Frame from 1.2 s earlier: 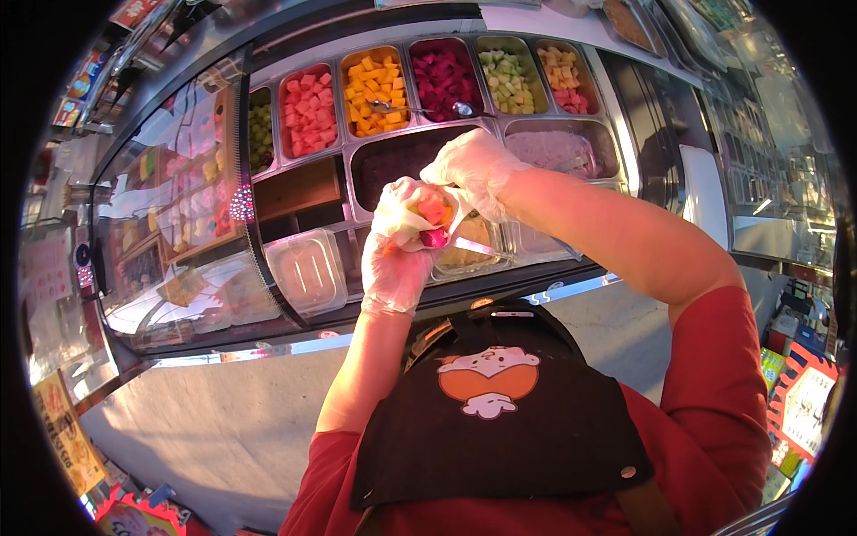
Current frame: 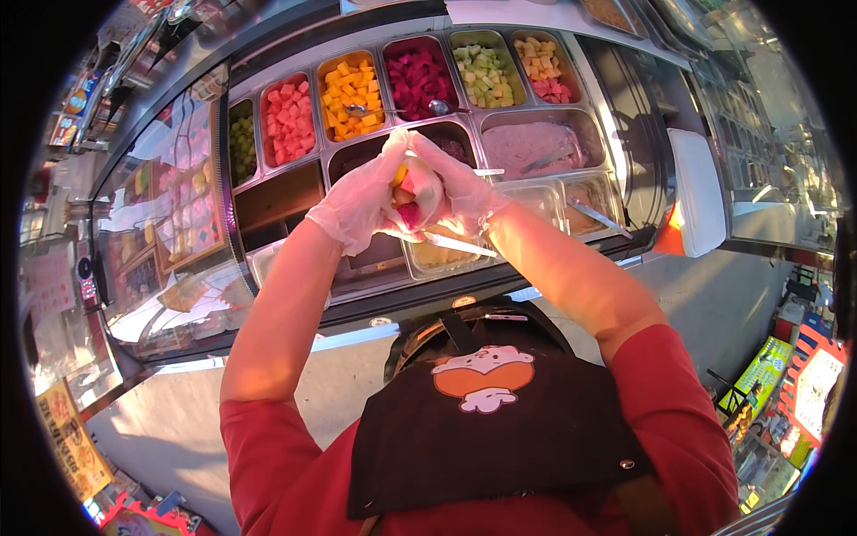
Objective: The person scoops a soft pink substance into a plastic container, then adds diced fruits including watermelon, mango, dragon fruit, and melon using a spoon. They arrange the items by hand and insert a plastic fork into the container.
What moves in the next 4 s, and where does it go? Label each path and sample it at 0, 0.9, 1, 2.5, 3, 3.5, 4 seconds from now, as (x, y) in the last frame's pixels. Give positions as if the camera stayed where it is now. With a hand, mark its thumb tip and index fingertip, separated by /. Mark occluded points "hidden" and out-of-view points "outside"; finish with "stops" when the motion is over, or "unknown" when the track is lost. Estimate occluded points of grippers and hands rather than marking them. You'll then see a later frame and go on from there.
white mochi wrapper filled with diced fruit: (415, 196) (447, 155) (441, 156) (524, 202) (614, 227) (611, 240) (609, 208)
left hand: (406, 137)/(433, 185) (395, 141)/(423, 113) (392, 141)/(417, 114) (474, 177)/(504, 165) (608, 245)/(571, 188) (632, 266)/(604, 207) (611, 209)/(594, 181)
right hand: (417, 140)/(387, 174) (477, 121)/(444, 113) (470, 127)/(445, 116) (565, 158)/(545, 151) (661, 266)/(662, 250) (608, 215)/(595, 221) (610, 171)/(598, 179)

